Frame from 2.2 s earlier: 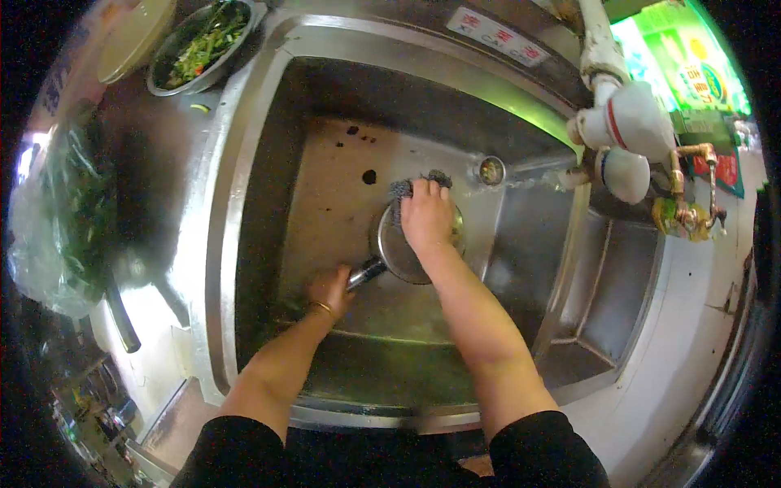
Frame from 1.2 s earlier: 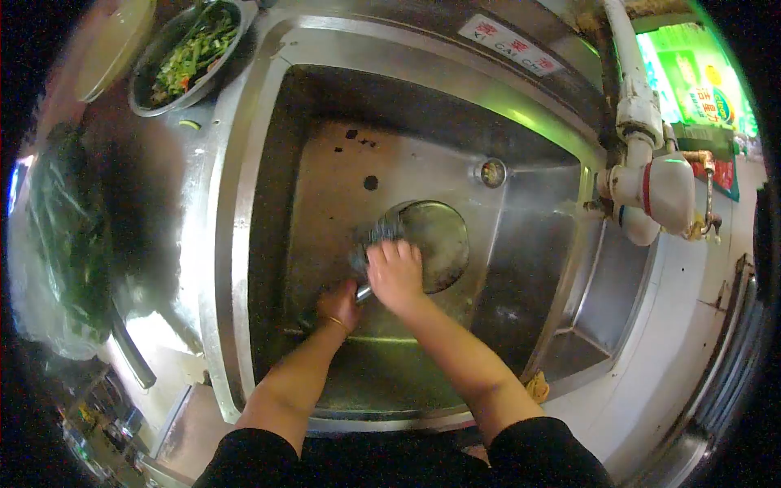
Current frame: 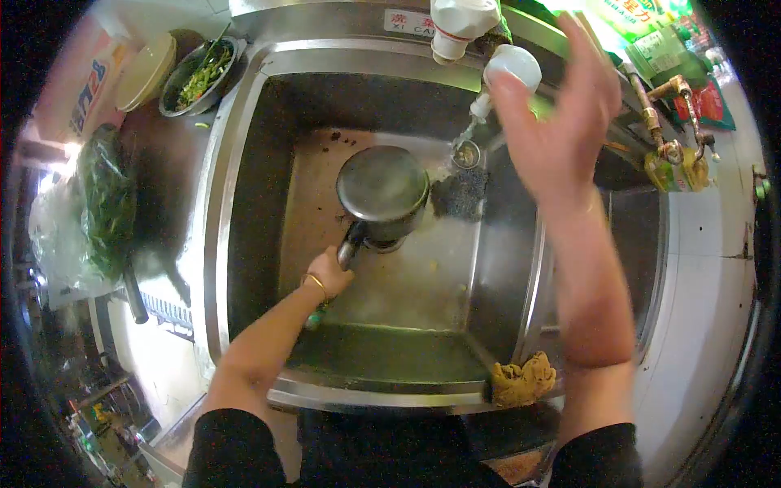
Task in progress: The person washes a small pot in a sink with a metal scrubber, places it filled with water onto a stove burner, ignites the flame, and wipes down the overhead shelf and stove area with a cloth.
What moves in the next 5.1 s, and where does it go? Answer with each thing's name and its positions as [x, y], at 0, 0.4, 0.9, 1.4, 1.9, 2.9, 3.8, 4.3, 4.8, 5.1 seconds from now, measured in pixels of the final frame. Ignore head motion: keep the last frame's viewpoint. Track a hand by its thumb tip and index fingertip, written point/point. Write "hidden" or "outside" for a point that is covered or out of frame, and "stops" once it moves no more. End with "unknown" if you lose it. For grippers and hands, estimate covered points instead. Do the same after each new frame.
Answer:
small long-handled metal pot: [381, 195] [386, 184] [383, 177] [401, 155] [393, 156] [362, 161] [397, 171] [413, 176] [432, 188] [404, 173]
steel wool scrubber: [460, 193] [460, 193] [460, 193] [449, 202] [442, 207] [406, 168] [436, 276] stops
left hand: [350, 275]/[335, 255] [373, 255]/[369, 246] [376, 238]/[374, 237] [391, 197]/[388, 207] [361, 194]/[373, 199] [354, 199]/[364, 194] [373, 236]/[366, 206] [388, 268]/[404, 254] [394, 287]/[408, 264] [385, 277]/[391, 253]
right hand: [512, 60]/[557, 23] [429, 43]/[455, 9] [439, 27]/outside [422, 166]/[424, 156] [439, 231]/[450, 210] [410, 191]/[391, 168] [453, 147]/[434, 138] [463, 229]/[457, 223] [473, 259]/[465, 254] [515, 248]/[508, 241]

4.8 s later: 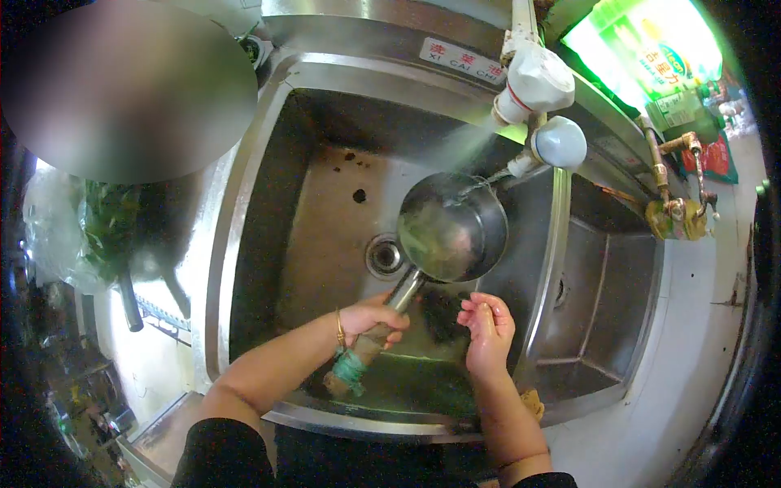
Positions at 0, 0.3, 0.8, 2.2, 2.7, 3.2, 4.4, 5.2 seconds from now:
small long-handled metal pot: [450, 229] [425, 211] [426, 219] [400, 218] [393, 194] [408, 227] [418, 208] [316, 167]
left hand: [405, 324]/[418, 301] [397, 313]/[402, 289] [398, 319]/[407, 293] [357, 307]/[358, 274] [358, 286]/[357, 247] [371, 317]/[389, 298] [374, 317]/[363, 270] [286, 301]/[258, 249]
right hand: [483, 303]/[476, 297] [526, 299]/[520, 291] [579, 168]/[551, 121] [452, 196]/[434, 180] [372, 240]/[365, 246] [466, 213]/[454, 194] [401, 225]/[385, 224] [545, 105]/[520, 65]

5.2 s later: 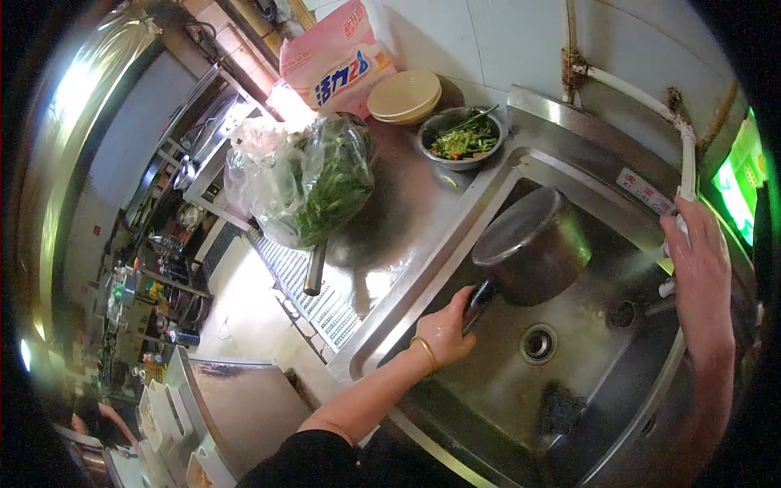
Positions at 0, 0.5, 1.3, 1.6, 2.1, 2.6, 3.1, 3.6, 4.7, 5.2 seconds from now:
small long-handled metal pot: [531, 248] [525, 270] [547, 267] [576, 324] [565, 357] [570, 357] [570, 357] hidden hidden hidden
left hand: [470, 336]/[468, 289] [462, 346]/[463, 303] [483, 340]/[487, 296] [515, 374]/[522, 361] [508, 389]/[511, 360] [447, 381]/[462, 353] [376, 390]/[379, 370] [347, 410]/[328, 373] unknown
right hand: [686, 246]/[678, 217] [676, 245]/[698, 213] [599, 429]/[603, 422] [599, 431]/[609, 429] [608, 424]/[615, 428] [607, 426]/[612, 429] [601, 425]/[608, 429] [486, 410]/[506, 395] unknown

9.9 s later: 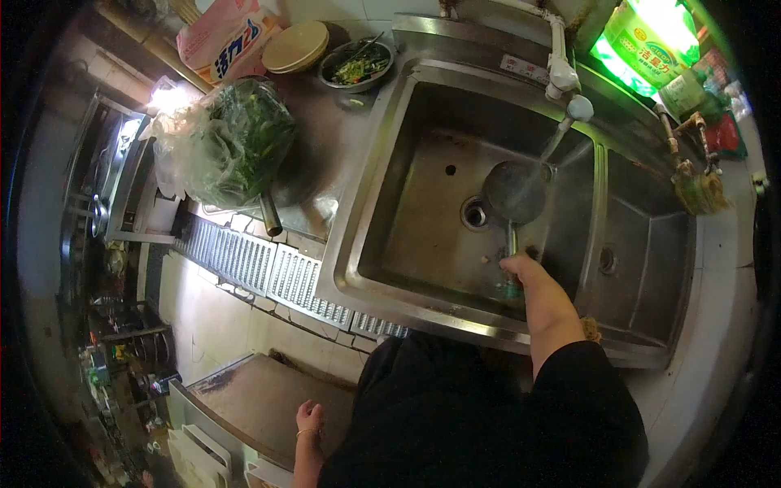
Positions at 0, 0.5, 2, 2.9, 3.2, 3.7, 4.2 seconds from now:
small long-handled metal pot: [515, 193] [511, 206] stops
right hand: [501, 266]/[515, 254] [524, 278]/[528, 266] [577, 158]/[581, 141] [579, 122]/[586, 121] [573, 124]/[570, 118] [585, 133]/[573, 111] [585, 122]/[576, 112]

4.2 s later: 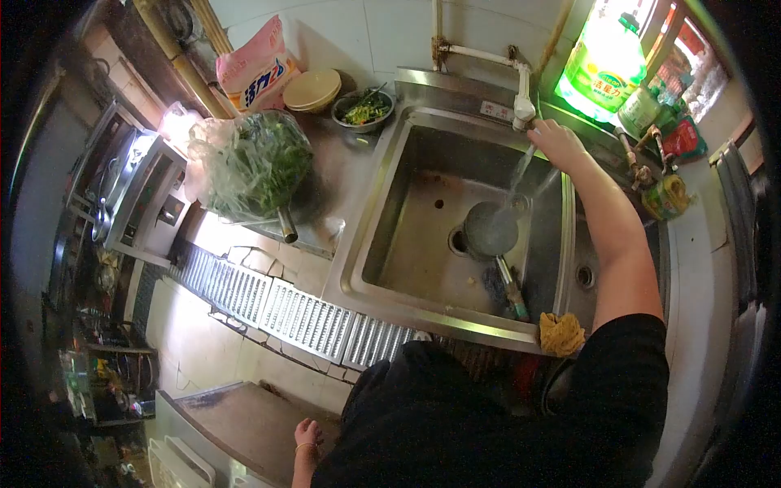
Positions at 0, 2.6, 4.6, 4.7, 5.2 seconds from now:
small long-handled metal pot: [491, 231] [122, 255] [102, 461] [104, 471] hidden
left hand: [314, 421]/[309, 417] [169, 385]/[167, 385] [162, 470]/[168, 471] outside outside
right hand: [544, 142]/[536, 136] [137, 277]/[137, 277] [97, 442]/[100, 443] [99, 455]/[101, 455] unknown

